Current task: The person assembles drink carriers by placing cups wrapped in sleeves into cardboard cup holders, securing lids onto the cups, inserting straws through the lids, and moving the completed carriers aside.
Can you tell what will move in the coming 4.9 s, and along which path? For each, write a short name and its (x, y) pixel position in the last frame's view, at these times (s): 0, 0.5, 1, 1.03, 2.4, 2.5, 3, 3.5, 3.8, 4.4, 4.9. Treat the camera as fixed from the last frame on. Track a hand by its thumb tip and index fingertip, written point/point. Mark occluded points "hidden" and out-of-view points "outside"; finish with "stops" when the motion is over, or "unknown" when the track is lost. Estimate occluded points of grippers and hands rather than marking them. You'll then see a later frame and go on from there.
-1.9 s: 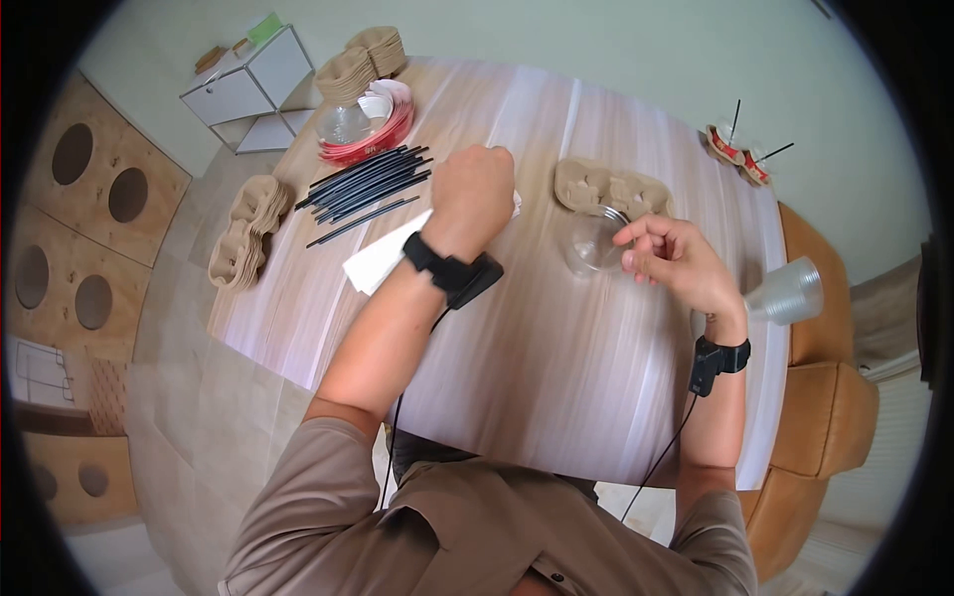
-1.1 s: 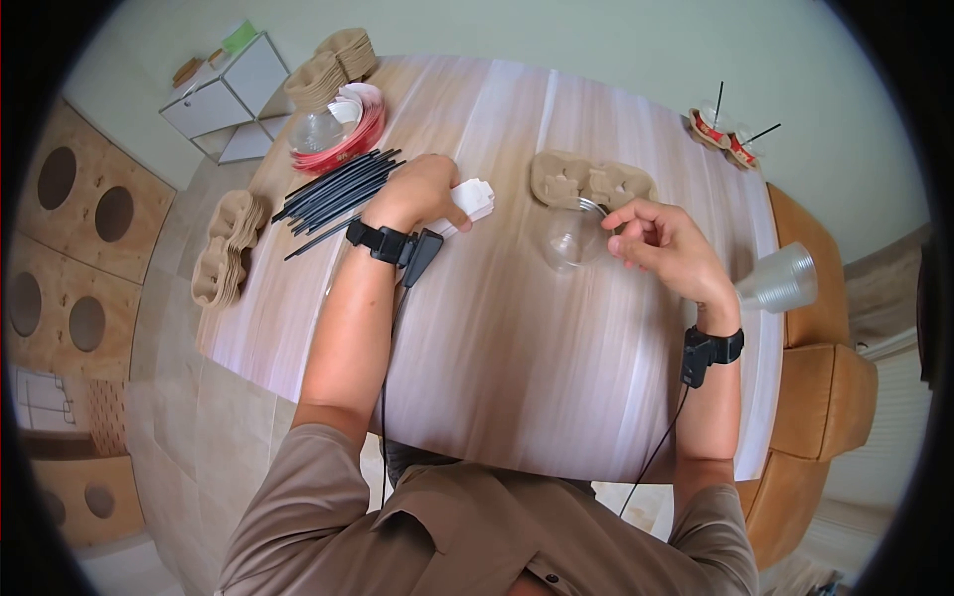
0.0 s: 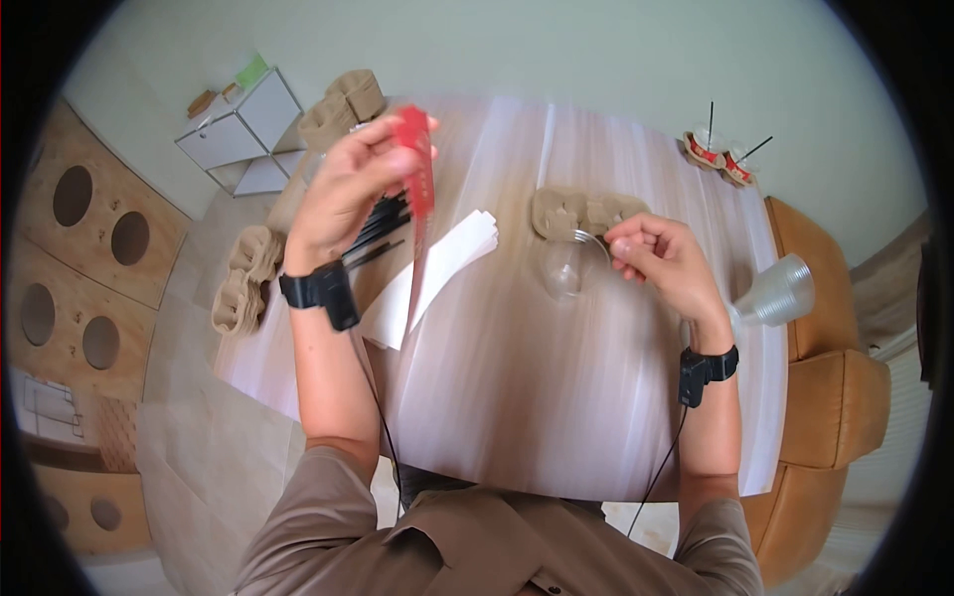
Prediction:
red cup sleeve with gold characters and lanterns: (419, 201) (576, 212) (583, 213) (582, 214) (561, 230) (562, 231) (561, 233) (562, 237) (562, 237) (573, 333) (569, 300)
left hand: (411, 150)/(427, 123) (513, 179)/(525, 135) (491, 180)/(489, 190) (489, 182)/(486, 192) (472, 220)/(464, 228) (475, 221)/(466, 230) (476, 227)/(467, 235) (477, 233)/(474, 236) (477, 235)/(476, 236) (503, 297)/(516, 295) (498, 264)/(508, 267)
right hand: (611, 250)/(607, 247) (608, 249)/(581, 228) (639, 243)/(642, 250) (640, 242)/(642, 249) (638, 241)/(631, 250) (638, 242)/(630, 248) (639, 242)/(629, 248) (637, 243)/(630, 248) (639, 243)/(630, 246) (654, 317)/(648, 315) (606, 246)/(620, 269)

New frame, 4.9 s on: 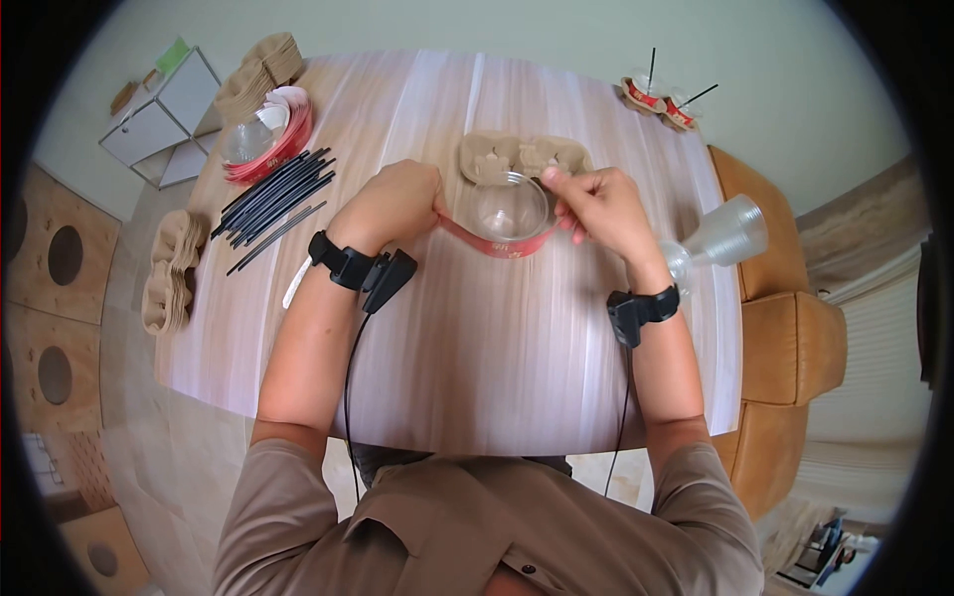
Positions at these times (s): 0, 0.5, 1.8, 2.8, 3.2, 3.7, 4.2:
clear plastic cup: (508, 210) (508, 210) (514, 241) (518, 238) (524, 234) stops
red cup sleeve with gold characters and lanterns: (507, 247) (509, 259) (510, 247) (510, 250) (517, 242) (526, 238) (526, 239)
left hand: (427, 216)/(438, 218) (466, 206)/(477, 211) (506, 201)/(504, 197) (518, 223)/(513, 221) (521, 264)/(515, 227) (521, 250)/(529, 210) (522, 243)/(532, 213)
right hand: (543, 187)/(560, 211) (540, 221)/(564, 219) (529, 232)/(521, 218) (532, 221)/(531, 211) (535, 217)/(541, 214) (544, 211)/(543, 204) (543, 208)/(543, 203)

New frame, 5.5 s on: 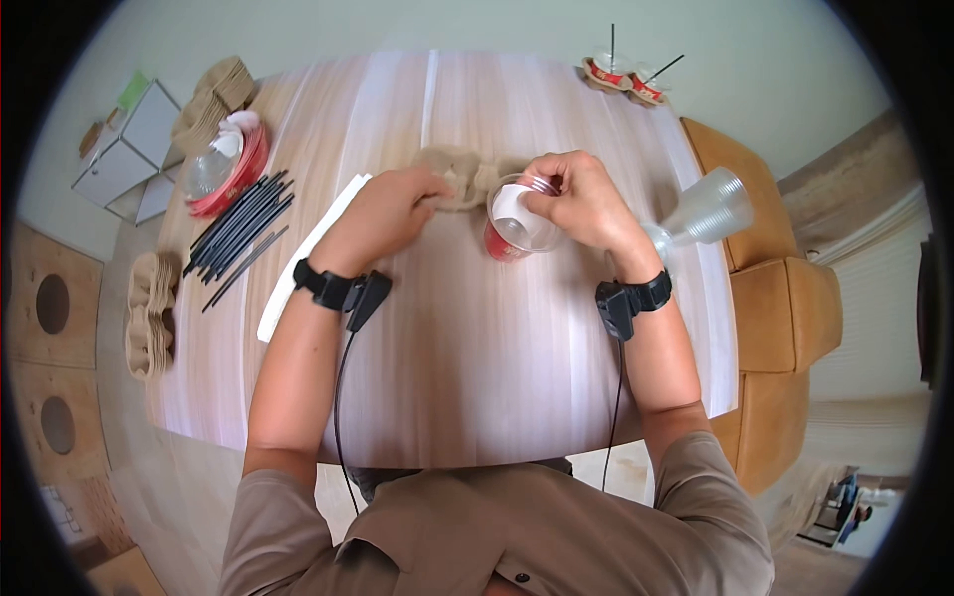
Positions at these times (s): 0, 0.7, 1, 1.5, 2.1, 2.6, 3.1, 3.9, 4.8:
clear plastic cup: (522, 216) (535, 204) (530, 208) (529, 210) (529, 210) (532, 158) stops
red cup sleeve with gold characters and lanterns: (511, 229) (532, 217) (527, 221) (526, 222) (526, 220) (527, 169) stops
cardboard two-cup holder: (480, 182) (485, 221) (485, 221) (485, 221) (485, 216) (494, 197) (489, 182) (480, 168) (480, 168)
clear plastic cup: hidden hidden hidden hidden hidden hidden (716, 197) (708, 165) (492, 222)
left hand: (428, 203)/(445, 184) (512, 220)/(518, 171) (504, 220)/(513, 170) (504, 221)/(511, 173) (452, 244)/(470, 162) (466, 227)/(460, 163) (456, 214)/(443, 158) (362, 233)/(341, 188) (326, 166)/(326, 115)
right hand: (529, 200)/(527, 197) (546, 188)/(544, 184) (541, 193)/(538, 187) (535, 190)/(535, 187) (533, 191)/(534, 188) (695, 124)/(696, 121) (734, 187)/(733, 183) (755, 139)/(749, 135) (511, 187)/(527, 186)

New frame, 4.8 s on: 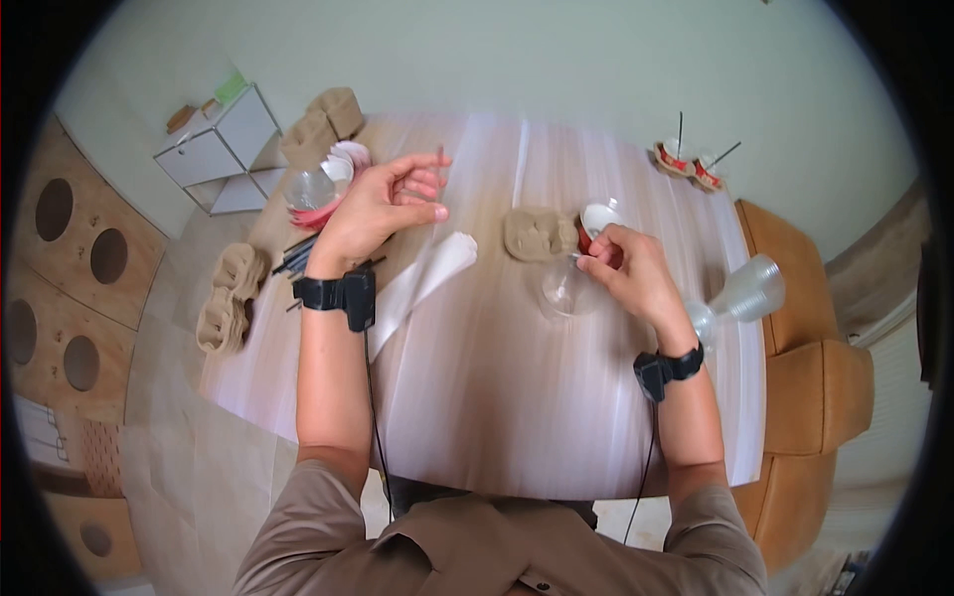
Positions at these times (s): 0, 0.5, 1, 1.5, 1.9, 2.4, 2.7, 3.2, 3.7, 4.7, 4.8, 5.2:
red cup sleeve with cartoon tiger: (441, 176) (510, 185) (539, 185) (543, 185) (547, 186) (545, 186) (543, 188) (543, 188) (535, 191) (533, 198) stops
left hand: (445, 215)/(445, 171) (451, 172)/(442, 108) (464, 175)/(470, 168) (447, 162)/(469, 178) (454, 165)/(473, 182) (457, 168)/(473, 188) (456, 169)/(472, 188) (456, 177)/(468, 194) (445, 178)/(458, 193) (447, 187)/(456, 207) stops
right hand: (587, 258)/(600, 259) (553, 234)/(543, 225) (603, 211)/(609, 220) (610, 205)/(614, 214) (617, 204)/(620, 210) (613, 203)/(617, 209) (613, 203)/(615, 211) (614, 204)/(616, 211) (618, 210)/(611, 215) stops

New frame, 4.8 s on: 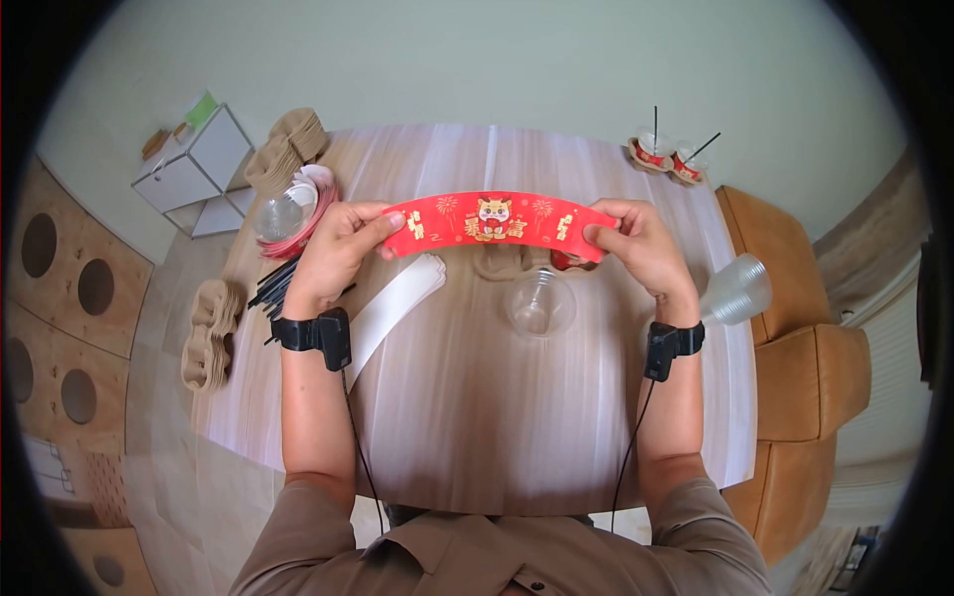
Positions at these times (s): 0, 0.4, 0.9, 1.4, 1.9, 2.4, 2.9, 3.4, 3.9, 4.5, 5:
clear plastic cup: (540, 304) (540, 304) (540, 304) (540, 304) (540, 304) (540, 304) (540, 304) (540, 304) (540, 304) (540, 304) (510, 317)
red cup sleeve with cartoon tiger: (495, 218) (494, 219) (493, 219) (492, 219) (491, 221) (487, 222) (483, 248) (501, 339) (502, 325) (512, 332) (503, 327)
left hand: (401, 216)/(413, 236) (403, 217)/(413, 239) (404, 220)/(416, 235) (404, 220)/(415, 233) (403, 220)/(416, 233) (401, 219)/(412, 230) (387, 249)/(391, 254) (432, 304)/(440, 310) (446, 297)/(447, 303) (470, 278)/(464, 290) (480, 276)/(485, 259)
right hand: (588, 229)/(576, 232) (588, 228)/(577, 233) (587, 230)/(575, 234) (584, 229)/(572, 232) (582, 231)/(570, 235) (582, 233)/(571, 237) (601, 255)/(594, 254) (584, 348)/(579, 350) (563, 286)/(583, 306) (548, 287)/(549, 283) (528, 309)/(522, 296)

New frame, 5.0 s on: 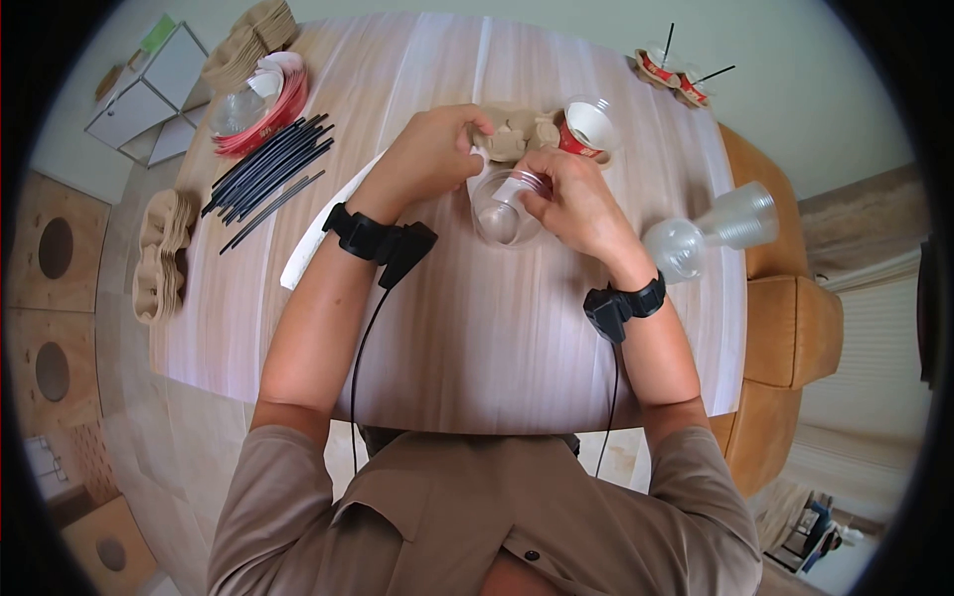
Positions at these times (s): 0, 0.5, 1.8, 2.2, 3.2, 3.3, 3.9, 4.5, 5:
cardboard two-cup holder: (540, 136) (540, 136) (540, 136) (540, 136) (540, 136) (540, 136) (535, 140) (533, 196) (543, 202)
clear plastic cup: (508, 206) (507, 212) (515, 204) (522, 201) (524, 196) (525, 197) (525, 201) (542, 195) (533, 163)
red cup sleeve with cartoon tiger: (499, 218) (501, 216) (509, 206) (513, 205) (517, 201) (518, 201) (520, 205) (528, 206) (524, 168)
left hand: (475, 159)/(480, 141) (502, 164)/(506, 159) (510, 179)/(508, 199) (514, 186)/(514, 190) (504, 182)/(519, 187) (505, 181)/(519, 188) (482, 147)/(476, 114) (481, 158)/(482, 128) (517, 135)/(521, 159)
right hand: (530, 198)/(523, 183) (520, 195)/(512, 175) (522, 183)/(533, 183) (537, 180)/(538, 177) (540, 176)/(543, 176) (540, 176)/(543, 176) (539, 182)/(538, 176) (558, 173)/(558, 168) (541, 132)/(542, 123)

